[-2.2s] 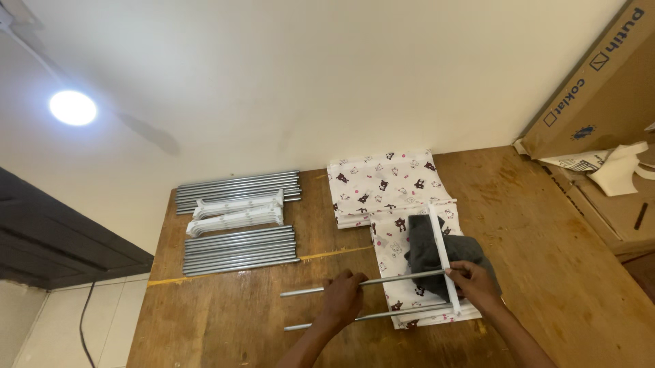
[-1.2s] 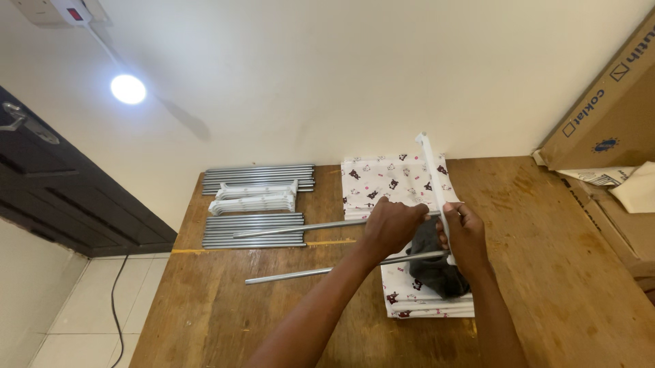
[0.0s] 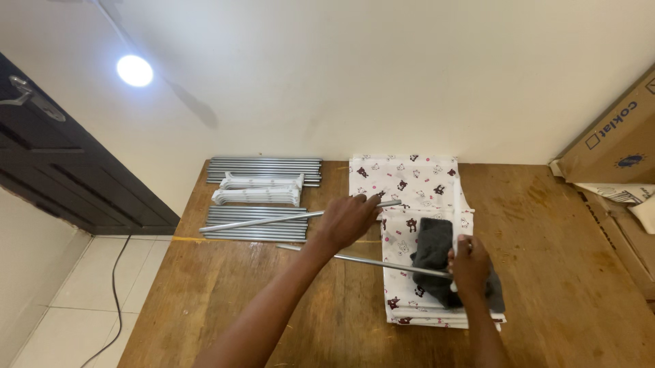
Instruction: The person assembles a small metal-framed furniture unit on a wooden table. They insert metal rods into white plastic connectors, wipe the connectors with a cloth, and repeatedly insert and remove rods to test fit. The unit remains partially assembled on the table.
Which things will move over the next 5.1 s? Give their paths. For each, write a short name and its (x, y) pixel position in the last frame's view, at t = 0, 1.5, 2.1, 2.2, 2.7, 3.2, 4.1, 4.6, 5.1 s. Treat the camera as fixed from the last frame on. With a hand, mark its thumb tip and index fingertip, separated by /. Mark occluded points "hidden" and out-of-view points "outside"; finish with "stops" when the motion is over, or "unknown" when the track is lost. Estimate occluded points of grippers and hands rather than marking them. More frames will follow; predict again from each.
silver metal rod: (301, 217) (259, 165) (255, 162) (256, 164) (251, 163) hidden hidden hidden hidden
silver metal rod: (364, 261) (336, 270) (336, 270) (336, 270) (336, 270) (348, 271) (338, 265) (336, 251) (310, 243)
white plastic connector bar: (455, 233) (434, 237) (434, 237) (434, 237) (434, 237) (427, 246) (415, 233) (412, 214) (419, 224)
left hand: (379, 213)/(372, 206) (202, 176)/(192, 158) (204, 148)/(203, 147) (208, 148)/(205, 150) (261, 188)/(257, 166) (365, 285)/(366, 264) (387, 263)/(375, 266) (375, 259)/(369, 246) (336, 240)/(333, 235)
right hand: (460, 239)/(455, 243) (345, 173)/(349, 172) (320, 162)/(329, 155) (319, 164)/(330, 155) (362, 203)/(366, 180) (426, 273)/(433, 255) (429, 261)/(426, 251) (428, 247)/(426, 240) (429, 253)/(432, 244)

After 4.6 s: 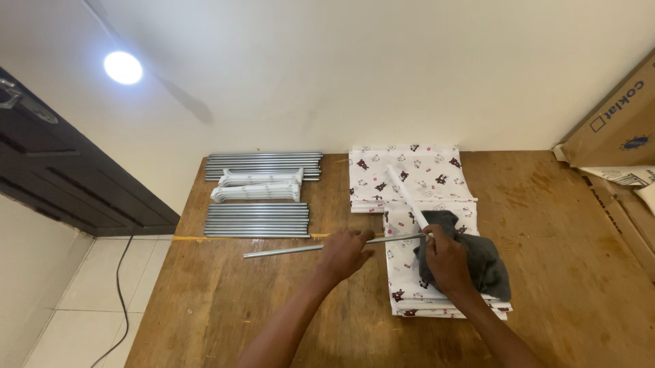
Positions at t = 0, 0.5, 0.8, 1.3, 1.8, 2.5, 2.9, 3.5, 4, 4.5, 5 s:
silver metal rod: (336, 245) (310, 238) (295, 224) (277, 200) (249, 164) (261, 169) hidden hidden hidden hidden hidden
white plastic connector bar: (411, 204) (419, 215) (404, 213) (396, 205) (396, 205) (396, 205) (400, 201) (304, 184) (254, 180) stops
left hand: (376, 252)/(369, 239) (336, 235)/(333, 230) (306, 232)/(320, 211) (264, 200)/(268, 191) (196, 168)/(185, 157) (199, 150)/(199, 150) (227, 163)/(218, 151) (277, 190)/(277, 160) (208, 175)/(212, 172) (215, 186)/(204, 178) (228, 199)/(216, 185)
right hand: (429, 237)/(426, 231) (430, 244)/(432, 235) (402, 245)/(410, 232) (356, 201)/(353, 200) (315, 157)/(318, 157) (332, 157)/(333, 151) (392, 207)/(406, 196) (332, 204)/(332, 199) (300, 182)/(306, 178) (292, 184)/(294, 181) (316, 217)/(316, 214)

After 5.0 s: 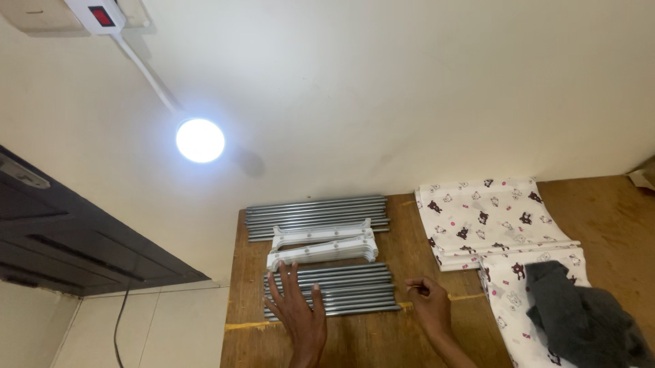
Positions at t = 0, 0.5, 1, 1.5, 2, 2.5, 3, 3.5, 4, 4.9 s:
dark gray cloth: (581, 317) (581, 317) (581, 317) (581, 317) (581, 317) (581, 317) (581, 317) (581, 317) (586, 321) outside
left hand: (314, 283)/(294, 264) (344, 285)/(323, 261) (358, 294)/(336, 268) (403, 304)/(387, 275) (476, 282)/(452, 251) (507, 266)/(479, 237) (499, 274)/(474, 243) (455, 262)/(433, 239) (467, 269)/(452, 247) (519, 333)/(507, 289)
right hand: (412, 289)/(409, 284) (435, 288)/(432, 282) (435, 294)/(433, 290) (463, 305)/(465, 285) (518, 295)/(525, 263) (536, 279)/(537, 243) (538, 286)/(536, 248) (552, 255)/(581, 221) (572, 310)/(560, 265) (625, 278)/(622, 249)

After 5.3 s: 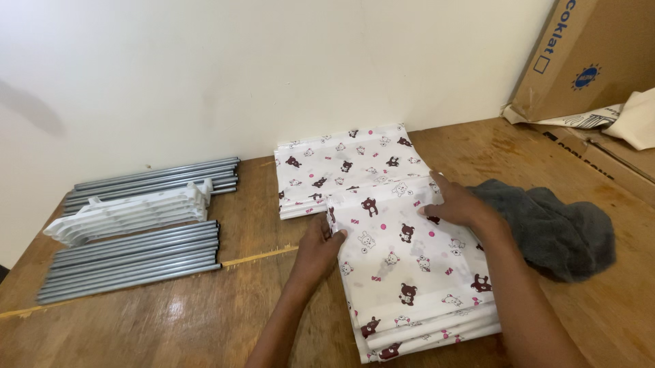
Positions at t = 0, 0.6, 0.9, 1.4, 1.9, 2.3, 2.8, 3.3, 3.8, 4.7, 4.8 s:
white plastic connector bar: (127, 212) (127, 212) (127, 212) (127, 212) (112, 216) (119, 211) (302, 200) (369, 171) (389, 182) (384, 174) (388, 170)
dark gray cloth: (548, 229) (548, 229) (548, 229) (548, 229) hidden hidden hidden (520, 227) (481, 209) (463, 216) (450, 220)
left hand: (345, 232)/(333, 219) (354, 233)/(348, 215) (336, 215)/(319, 193) (130, 224)/(129, 215) (46, 238)/(49, 232) (90, 235)/(67, 208) (267, 220)/(256, 212) (329, 197)/(330, 189) (355, 202)/(360, 201) (328, 185)/(350, 195) (334, 184)/(350, 204)
right hand: (424, 213)/(435, 171) (431, 206)/(439, 180) (417, 190)/(423, 161) (220, 203)/(224, 189) (152, 208)/(156, 200) (176, 200)/(181, 192) (394, 204)/(396, 182) (476, 199)/(487, 184) (407, 179)/(405, 167) (387, 201)/(376, 157) (370, 214)/(355, 175)

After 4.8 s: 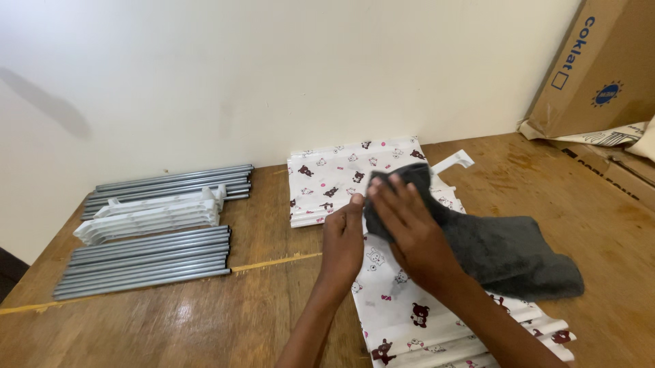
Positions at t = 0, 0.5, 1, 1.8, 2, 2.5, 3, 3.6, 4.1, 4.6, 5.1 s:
white plastic connector bar: (409, 184) (405, 197) (386, 199) (395, 191) (388, 194) (393, 191) (409, 198) (417, 184) (407, 192) (407, 197) (397, 192)
dark gray cloth: (476, 237) (475, 243) (487, 242) (467, 240) (485, 240) (489, 243) (479, 242) (485, 237) (482, 242) (483, 243) (486, 238)
left hand: (355, 195)/(369, 216) (350, 190)/(371, 196) (347, 200)/(355, 196) (361, 224)/(350, 185) (343, 217)/(338, 180) (347, 228)/(350, 179) (373, 214)/(367, 178) (375, 207)/(379, 213) (359, 219)/(365, 211) (352, 223)/(359, 214) (358, 213)/(355, 196)
right hand: (389, 228)/(376, 187) (412, 229)/(386, 188) (439, 208)/(421, 168) (396, 230)/(372, 192) (432, 207)/(425, 159) (464, 187)/(462, 166) (407, 226)/(388, 188) (415, 219)/(408, 173) (427, 206)/(421, 155) (444, 202)/(437, 156) (468, 173)/(482, 154)

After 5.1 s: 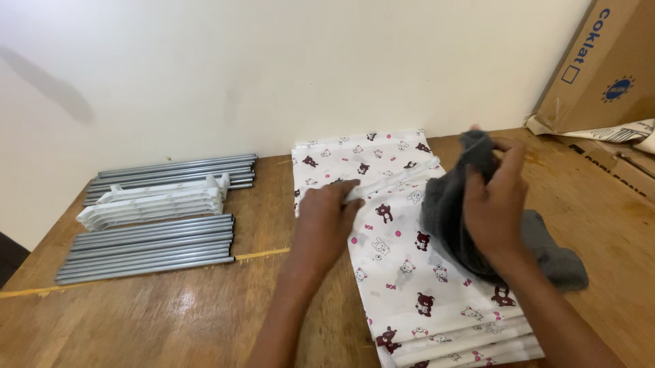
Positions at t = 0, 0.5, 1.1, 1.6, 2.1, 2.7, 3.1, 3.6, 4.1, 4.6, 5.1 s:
white plastic connector bar: (402, 178) (427, 176) (414, 181) (381, 180) (371, 174) (380, 173) (398, 181) (422, 177) (411, 184) (407, 183) (389, 177)
left hand: (362, 199)/(360, 182) (382, 196)/(383, 174) (362, 193)/(366, 169) (324, 192)/(331, 178) (316, 172)/(320, 159) (321, 177)/(325, 150) (352, 188)/(357, 175) (374, 201)/(382, 185) (352, 187)/(380, 192) (371, 190)/(383, 214) (332, 185)/(346, 211)
right hand: (474, 161)/(490, 141) (412, 204)/(402, 166) (409, 207)/(393, 169) (466, 174)/(461, 139) (446, 199)/(434, 171) (445, 197)/(442, 168) (440, 187)/(436, 152) (395, 212)/(392, 166) (400, 218)/(381, 174) (413, 209)/(406, 163) (453, 180)/(449, 135)

